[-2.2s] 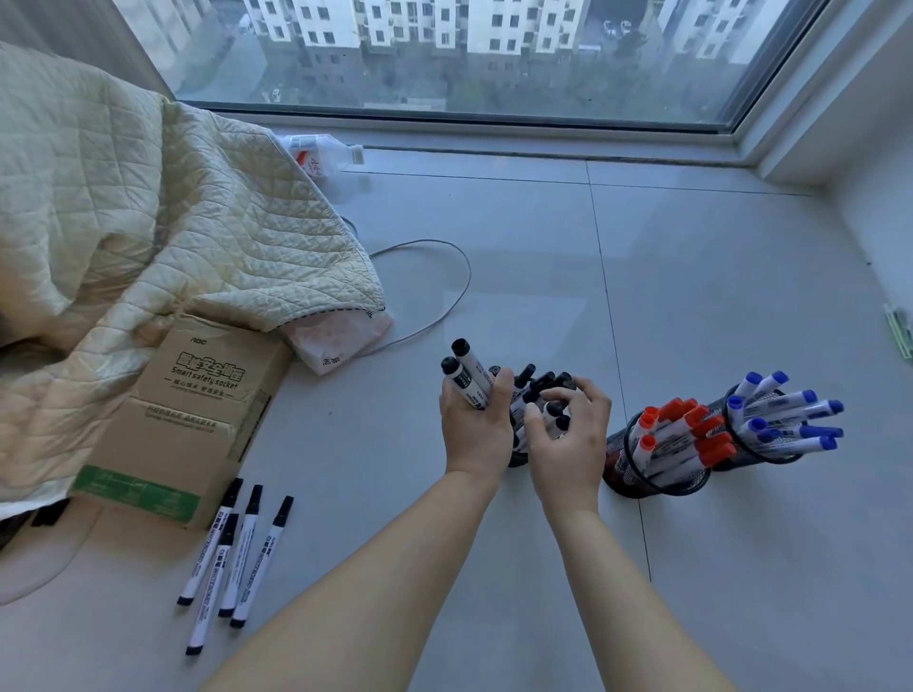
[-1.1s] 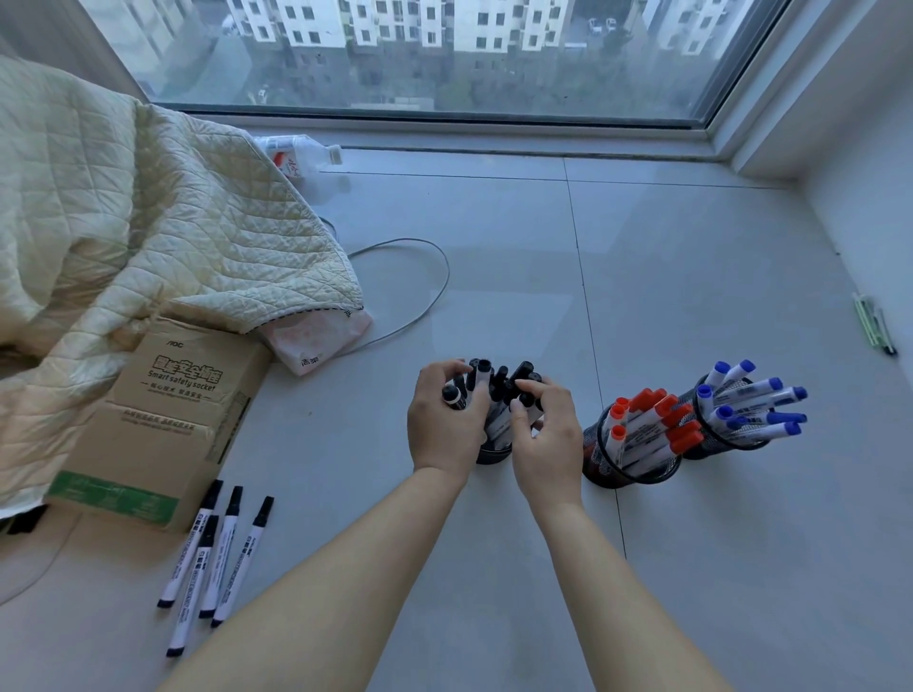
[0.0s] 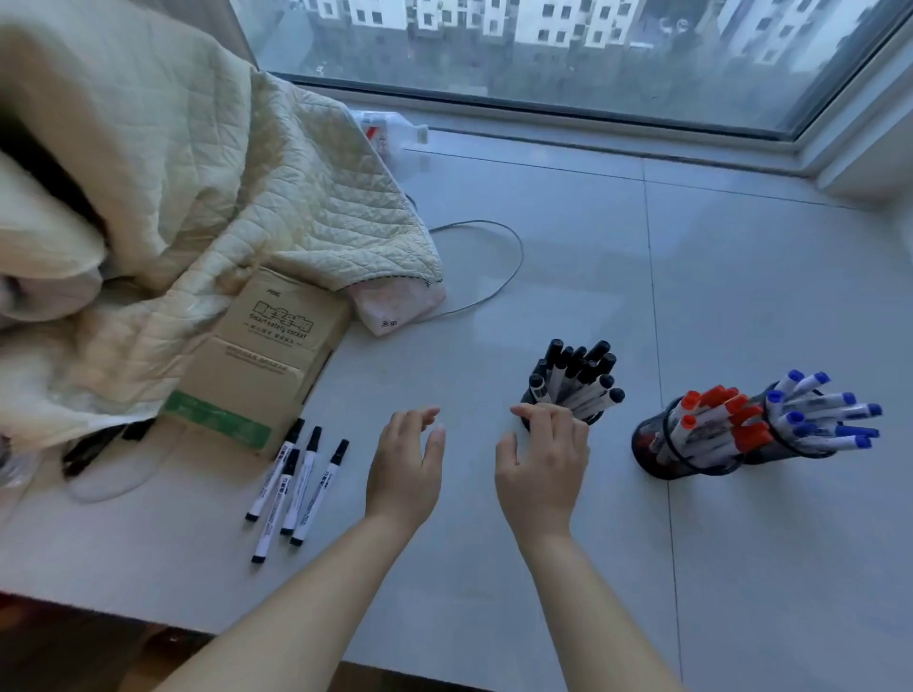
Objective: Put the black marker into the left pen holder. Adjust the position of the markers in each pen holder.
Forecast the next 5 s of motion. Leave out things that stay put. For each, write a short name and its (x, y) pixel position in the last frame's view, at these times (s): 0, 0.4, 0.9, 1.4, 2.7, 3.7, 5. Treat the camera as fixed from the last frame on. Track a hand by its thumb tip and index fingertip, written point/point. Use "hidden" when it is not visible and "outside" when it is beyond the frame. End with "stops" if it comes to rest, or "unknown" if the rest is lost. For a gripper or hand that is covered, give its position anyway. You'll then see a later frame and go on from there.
pair of black-capped markers: (275, 487) (275, 487) (294, 480) (338, 485) (510, 346) (559, 373) hidden
pair of black-capped markers: (311, 487) (311, 487) (320, 491) (407, 507) (591, 408) (609, 398) hidden
left hand: (436, 424)/(440, 409) (276, 496)/(266, 481) (307, 504)/(285, 483) (334, 505)/(326, 517) (537, 332)/(553, 357) (554, 360)/(556, 371) (538, 449)/(528, 441)
right hand: (514, 432)/(516, 410) (381, 502)/(381, 490) (326, 470)/(353, 471) (413, 495)/(413, 506) (565, 401)/(575, 401) (603, 390)/(609, 369) (585, 433)/(592, 443)

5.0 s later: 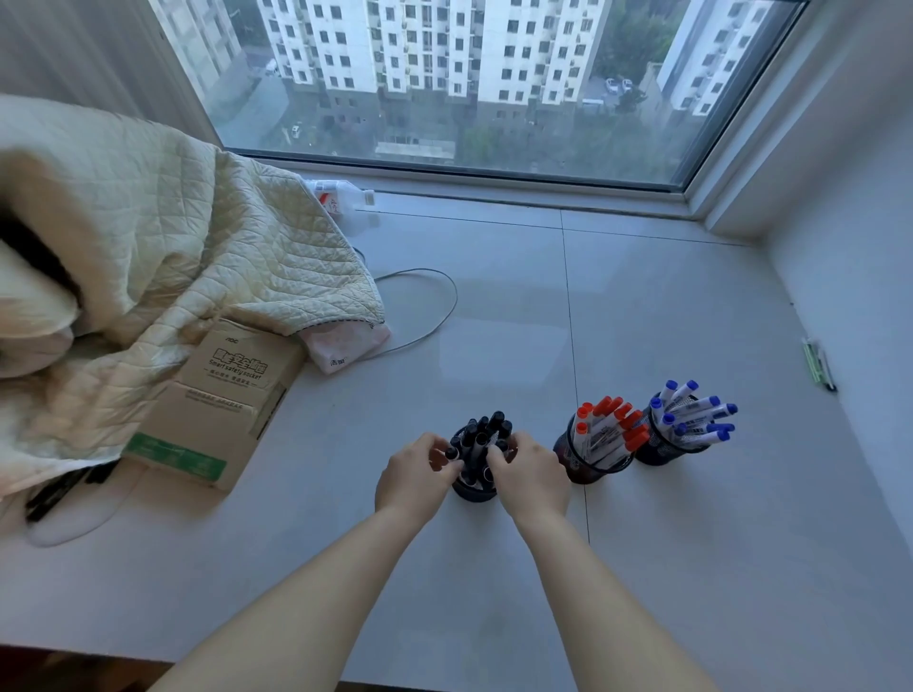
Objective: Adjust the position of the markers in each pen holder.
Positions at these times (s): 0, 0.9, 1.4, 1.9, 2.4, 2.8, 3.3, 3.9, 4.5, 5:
black-capped white marker: (455, 457) (421, 403) (375, 407) (389, 410) (372, 433) (392, 427) (427, 447) (455, 444) hidden hidden
black-capped white marker: (499, 451) (539, 385) (605, 411) (548, 452) (519, 443) (507, 459) (510, 462) hidden hidden hidden
black-capped white marker: hidden hidden hidden hidden hidden hidden hidden hidden (506, 442) (565, 422)
left hand: (459, 459)/(451, 453) (388, 385)/(383, 393) (411, 428)/(407, 422) (408, 423)/(426, 434) (410, 438)/(397, 433) (410, 420)/(414, 425) (447, 446)/(444, 443) (456, 439)/(452, 435) (451, 438)/(458, 433) (464, 440)/(459, 427)
right hand: (497, 442)/(505, 451) (587, 390)/(584, 395) (545, 428)/(556, 417) (534, 450)/(530, 444) (520, 433)/(520, 431) (512, 453)/(508, 455) (503, 465)/(508, 457) (479, 448)/(490, 424) (513, 432)/(517, 425) (607, 394)/(604, 404)

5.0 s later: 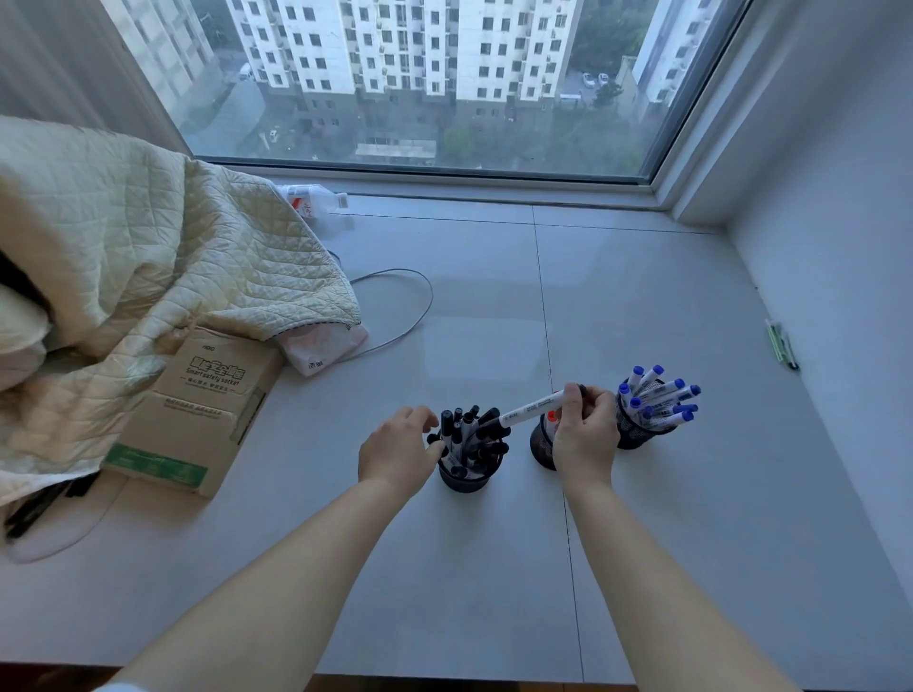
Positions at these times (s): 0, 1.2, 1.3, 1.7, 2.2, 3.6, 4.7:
black-capped white marker: (534, 410) (542, 400) (542, 395) (568, 404) (563, 415) (492, 446) (508, 450)
black-capped white marker: hidden (465, 417) (456, 410) (409, 372) (393, 381) (414, 411) (459, 432)
left hand: (439, 433)/(434, 421) (472, 408)/(466, 402) (459, 388)/(454, 388) (371, 373)/(379, 375) (405, 412)/(413, 398) (427, 407)/(431, 410) (458, 415)/(449, 402)
right hand: (571, 381)/(569, 391) (579, 421)/(557, 407) (569, 423)/(552, 409) (533, 431)/(536, 421) (513, 436)/(523, 425) (491, 441)/(492, 430) (505, 449)/(513, 437)

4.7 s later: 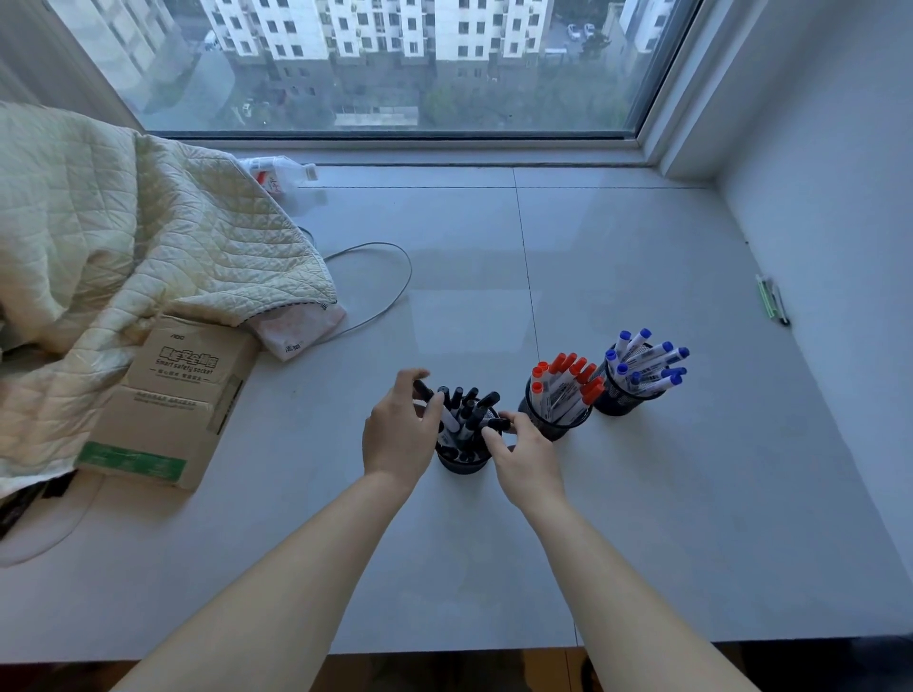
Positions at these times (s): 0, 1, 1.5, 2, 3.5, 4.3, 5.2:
pen holder with black markers: (464, 444) (464, 444) (465, 441) (459, 425) (423, 425) stops
pen holder with red markers: (552, 408) (552, 408) (565, 411) (550, 404) (523, 455) stops
red-capped white marker: hidden hidden hidden hidden (488, 438) (504, 415) (458, 412)
red-capped white marker: hidden hidden hidden hidden (529, 419) (586, 395) (596, 430)
left hand: (437, 392)/(428, 380) (458, 455)/(435, 405) (495, 454)/(434, 413) (486, 436)/(433, 401) (495, 434)/(490, 431) (457, 405)/(463, 411) (493, 436)/(493, 430)
right hand: (488, 424)/(498, 411) (541, 445)/(538, 439) (541, 421)/(598, 398) (520, 415)/(571, 382) (535, 416)/(531, 403) (590, 381)/(592, 390) (566, 444)/(564, 437)

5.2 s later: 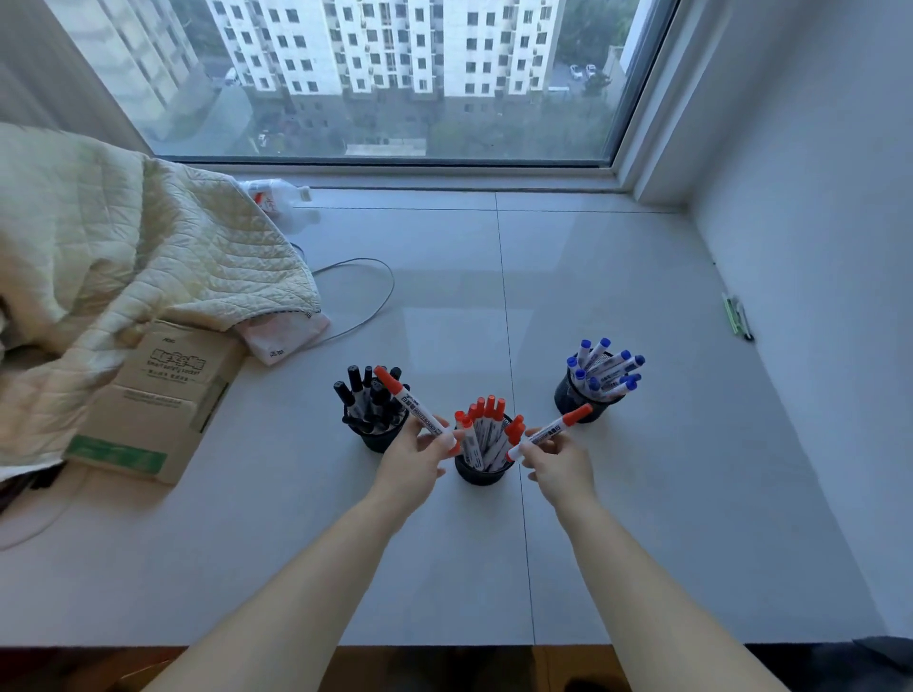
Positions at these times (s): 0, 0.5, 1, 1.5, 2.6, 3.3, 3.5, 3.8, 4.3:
red-capped white marker: (417, 408) (406, 432) (446, 446) (468, 454) hidden hidden hidden hidden hidden
red-capped white marker: (549, 429) (513, 443) (509, 455) (510, 452) hidden hidden hidden hidden hidden
red-capped white marker: hidden hidden hidden hidden (484, 418) (520, 413) (525, 432) (545, 391) (577, 410)
red-capped white marker: hidden hidden hidden hidden hidden (458, 431) (448, 426) (435, 413) (410, 388)
left hand: (449, 431)/(448, 425) (434, 438)/(429, 431) (455, 441)/(464, 443) (465, 442)/(468, 447) (456, 417)/(465, 401) (462, 416)/(454, 414) (448, 397)/(435, 400) (401, 388)/(405, 406) (439, 417)/(440, 406)
right hand: (521, 442)/(521, 436) (511, 443)/(513, 443) (513, 451)/(513, 449) (516, 443)/(512, 441) (472, 411)/(488, 418) (548, 387)/(549, 393) (564, 394)/(560, 405) (556, 410)/(551, 411) (529, 429)/(526, 421)

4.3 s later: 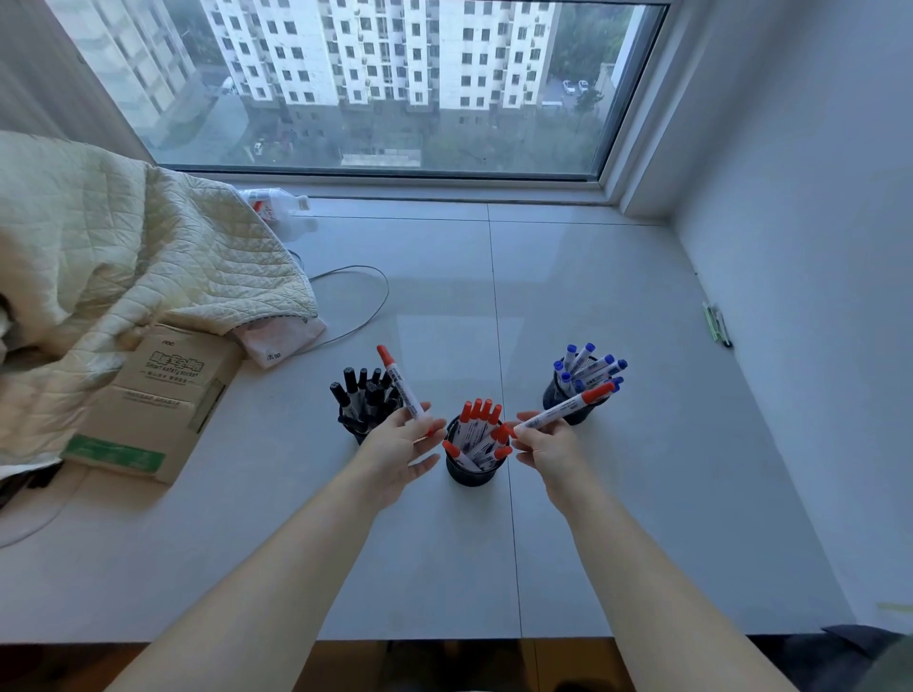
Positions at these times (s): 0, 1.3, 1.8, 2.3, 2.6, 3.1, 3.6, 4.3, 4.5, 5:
pen holder with red markers: (474, 454) (474, 454) (474, 454) (474, 454) (474, 454) (474, 454) (483, 446) (480, 421) (471, 412) (471, 416)
pen holder with blue markers: (575, 394) (575, 394) (575, 394) (575, 394) (575, 394) (575, 394) (575, 394) (577, 387) (573, 393) (544, 452)
red-capped white marker: (562, 410) (488, 442) (491, 444) (493, 439) hidden hidden hidden hidden hidden hidden
red-capped white marker: (404, 388) (400, 413) (442, 414) (464, 434) (459, 429) hidden hidden hidden hidden hidden
left hand: (431, 416)/(433, 406) (414, 408)/(420, 410) (442, 407)/(447, 408) (467, 430)/(461, 430) (456, 415)/(451, 418) (462, 428)/(456, 431) (496, 463)/(455, 419) (500, 435)/(451, 400) (492, 426)/(441, 392) (471, 466)/(448, 450)
right hand: (517, 427)/(514, 420) (489, 442)/(488, 436) (495, 445)/(499, 434) (504, 438)/(503, 434) (504, 437)/(503, 434) (509, 446)/(508, 440) (529, 428)/(529, 428) (569, 410)/(579, 398) (568, 409)/(577, 406) (545, 477)/(551, 479)

